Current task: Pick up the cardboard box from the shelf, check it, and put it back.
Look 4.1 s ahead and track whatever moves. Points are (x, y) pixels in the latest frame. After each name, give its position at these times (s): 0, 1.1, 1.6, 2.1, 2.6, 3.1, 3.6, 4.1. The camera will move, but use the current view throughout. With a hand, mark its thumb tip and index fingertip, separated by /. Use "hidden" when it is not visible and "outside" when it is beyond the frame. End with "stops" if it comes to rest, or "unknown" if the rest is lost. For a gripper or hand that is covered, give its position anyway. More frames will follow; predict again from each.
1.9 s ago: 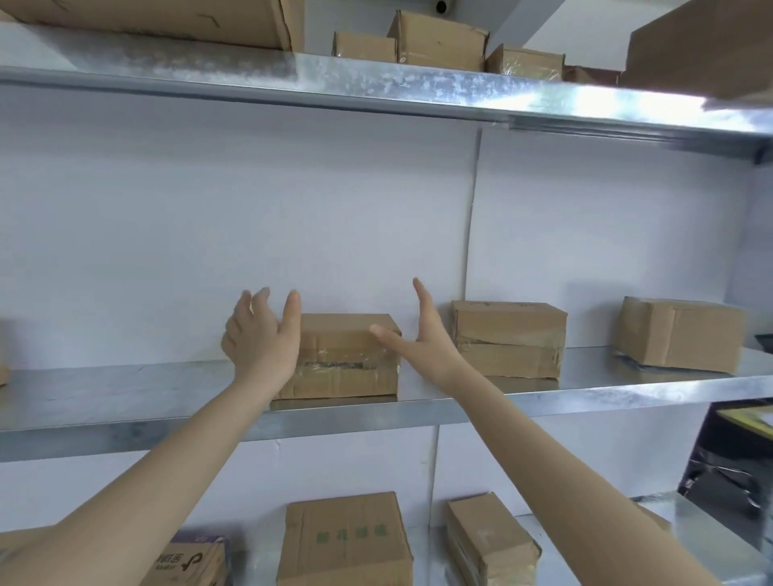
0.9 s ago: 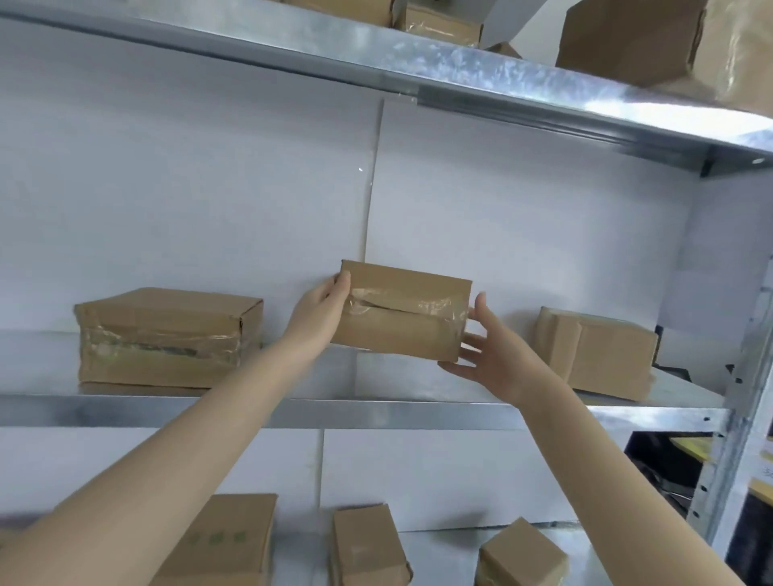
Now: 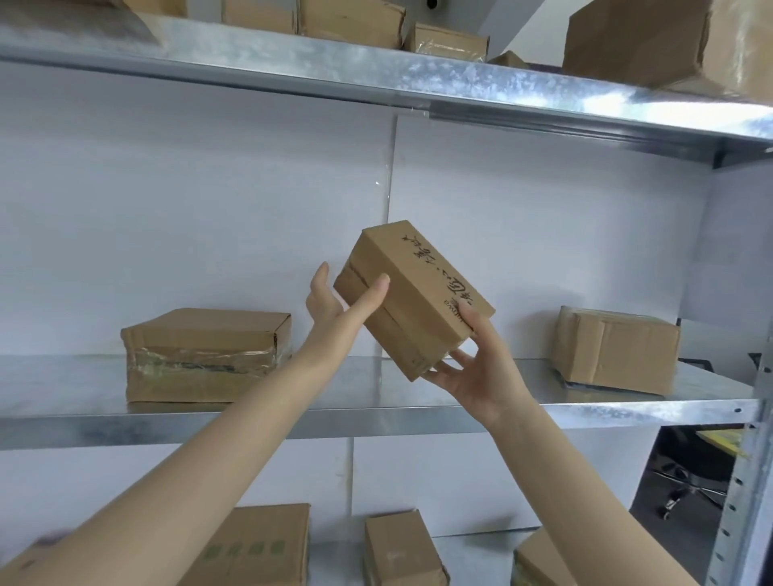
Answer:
cardboard box with red-bordered label: (413, 298) (421, 298) (424, 303) (414, 336) (402, 353) (443, 284) (415, 308) (419, 334)
left hand: (390, 280)/(333, 255) (371, 250)/(413, 274) (403, 301)/(406, 282) (400, 364)/(401, 293) (391, 370)/(413, 273) (414, 280)/(353, 214) (394, 289)/(364, 249) (377, 281)/(391, 318)
right hand: (452, 311)/(440, 305) (432, 346)/(444, 280) (441, 307)/(437, 271) (458, 307)/(504, 251) (434, 374)/(419, 289) (459, 314)/(448, 300) (457, 320)/(455, 315) (452, 340)/(452, 312)

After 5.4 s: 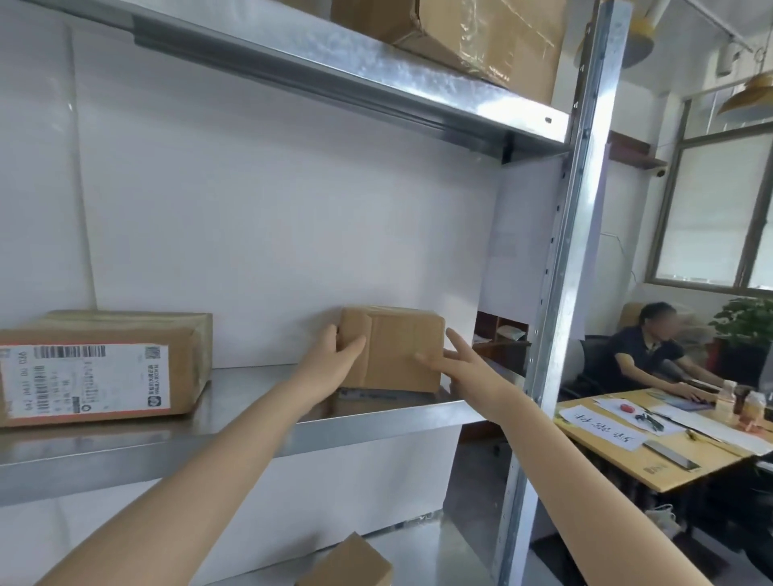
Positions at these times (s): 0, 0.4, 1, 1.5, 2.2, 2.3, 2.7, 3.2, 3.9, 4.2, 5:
small cardboard box with blue-and-white label: (391, 350) (392, 312) (365, 306) (370, 299) (389, 303) (394, 307) (379, 304) (381, 290) (405, 311) (389, 334) (382, 346)
left hand: (364, 334)/(357, 340) (357, 287)/(357, 290) (385, 270)/(339, 286) (353, 279)/(345, 277) (396, 300)/(375, 275) (378, 283)/(374, 282) (355, 293)/(352, 286) (361, 320)/(332, 254) (374, 306)/(362, 280) (363, 356)/(343, 318) (324, 356)/(319, 324)
right hand: (414, 354)/(434, 329) (413, 327)/(429, 305) (366, 354)/(418, 301) (430, 299)/(394, 312) (433, 295)/(420, 304) (447, 290)/(420, 298) (410, 309)/(402, 281) (394, 336)/(400, 301) (431, 322)/(429, 314) (424, 327)/(428, 314) (385, 326)/(418, 284)

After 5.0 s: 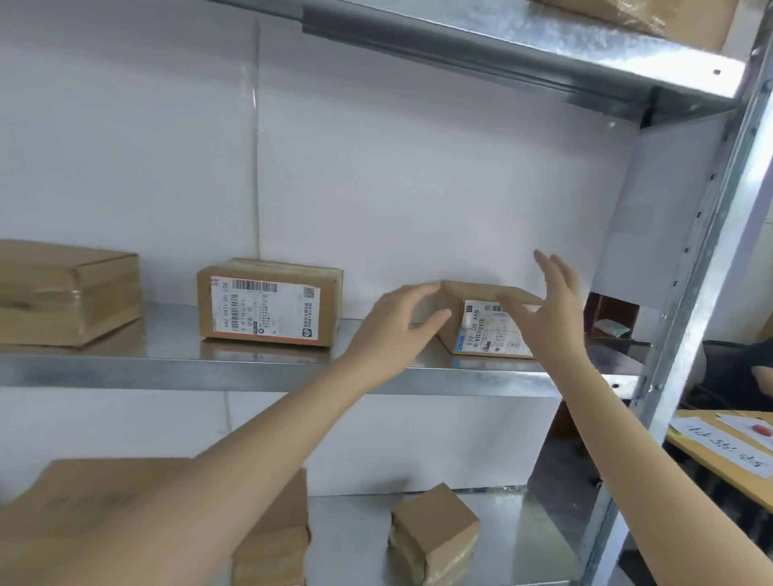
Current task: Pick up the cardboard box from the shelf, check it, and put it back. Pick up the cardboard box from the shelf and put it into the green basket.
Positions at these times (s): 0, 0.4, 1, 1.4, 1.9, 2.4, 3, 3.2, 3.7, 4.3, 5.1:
left hand: (447, 310)/(439, 282) outside unknown
right hand: (500, 290)/(536, 253) (51, 309)/(44, 320) outside outside outside outside outside outside outside outside outside

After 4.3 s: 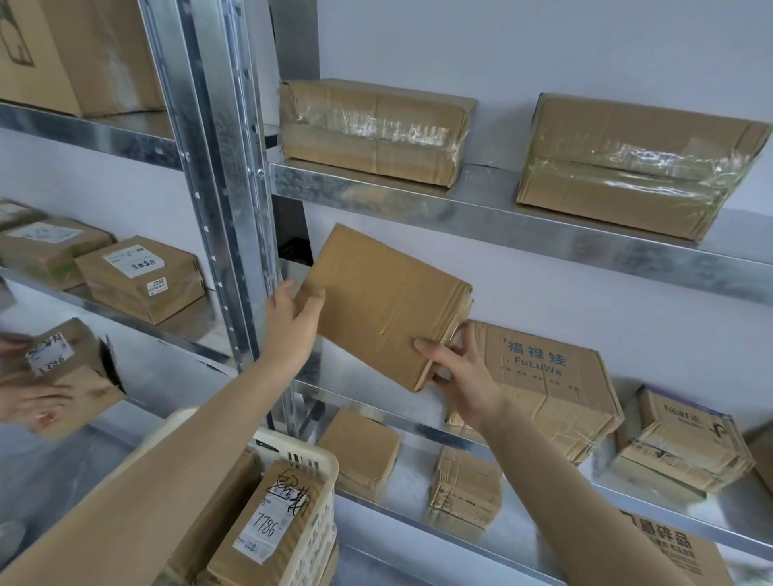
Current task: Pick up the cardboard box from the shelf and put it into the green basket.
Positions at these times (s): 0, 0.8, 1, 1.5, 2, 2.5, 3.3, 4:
plain cardboard box with 7786 label: (384, 306) (396, 294) (386, 304) (382, 328) (403, 325) (382, 335) (364, 354) (367, 349)
left hand: (320, 286)/(294, 272) (361, 273)/(370, 291) (353, 286)/(364, 296) (334, 299)/(369, 317) (347, 307)/(360, 307) (332, 321)/(339, 330) (358, 351)/(346, 357) (425, 356)/(413, 356)
right hand: (412, 350)/(444, 312) (399, 376)/(486, 294) (470, 331)/(482, 309) (433, 363)/(404, 359) (415, 363)/(433, 326) (397, 364)/(421, 347) (400, 334)/(410, 323) (494, 336)/(496, 319)

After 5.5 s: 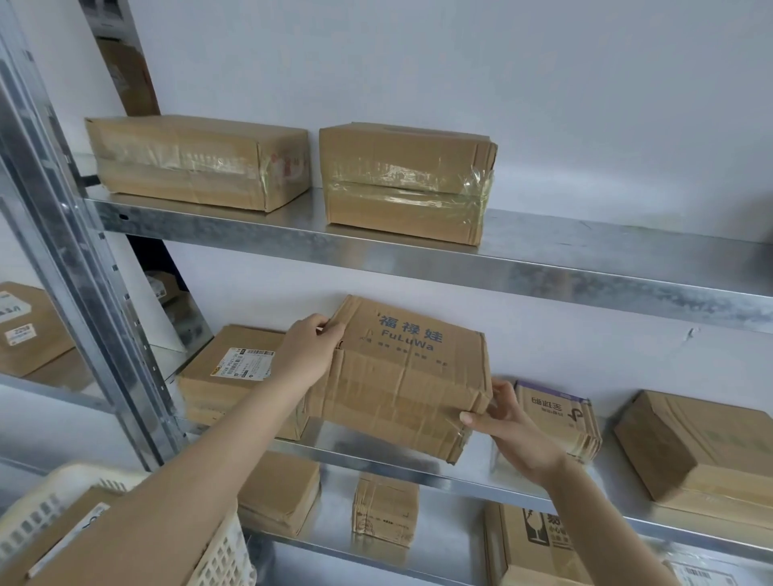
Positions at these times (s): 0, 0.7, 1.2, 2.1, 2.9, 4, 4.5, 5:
FuLuWa cardboard box with handwritten label: (405, 377) (396, 397) (406, 391) (423, 394) (425, 393) (408, 375) (439, 407) (718, 569)
left hand: (339, 321)/(339, 334) (330, 321)/(324, 326) (405, 482)/(410, 359) (403, 386)/(375, 330) (389, 374)/(376, 364) (293, 370)/(291, 359) (352, 376)/(354, 377) (593, 472)/(596, 469)
right hand: (461, 424)/(466, 382) (461, 403)/(472, 357) (467, 378)/(473, 361) (493, 384)/(463, 378) (495, 394)/(453, 396) (472, 431)/(442, 401) (509, 471)/(483, 434) outside

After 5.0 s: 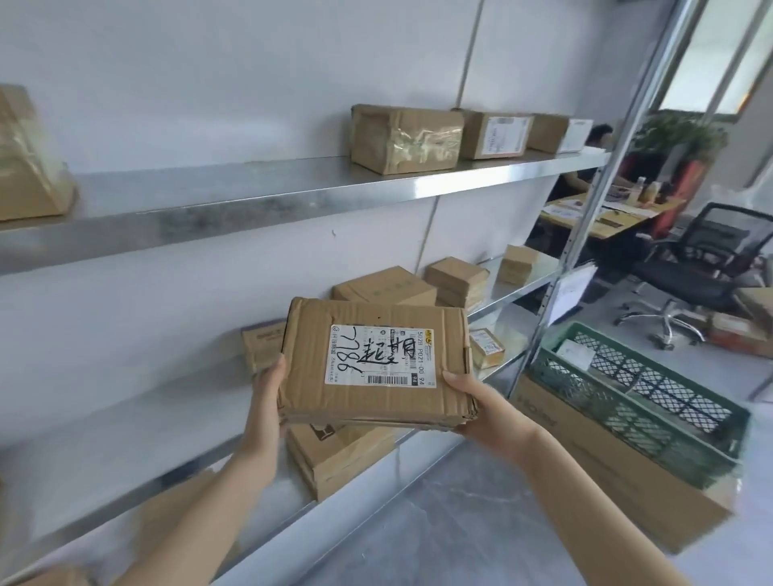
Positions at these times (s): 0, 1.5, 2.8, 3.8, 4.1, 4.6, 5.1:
FuLuWa cardboard box with handwritten label: (376, 362) (704, 288) (615, 323) (590, 338) (597, 330) (619, 302) hidden
left hand: (286, 355)/(299, 353) (639, 277)/(650, 284) (591, 330)/(588, 330) (569, 340)/(561, 343) (580, 334)/(575, 329) (605, 292)/(598, 287) (558, 283)/(548, 275)
right hand: (443, 385)/(418, 376) (752, 295)/(724, 311) (620, 317)/(627, 323) (595, 343)/(603, 345) (602, 339)/(617, 329) (614, 293)/(611, 289) (566, 264)/(560, 257)

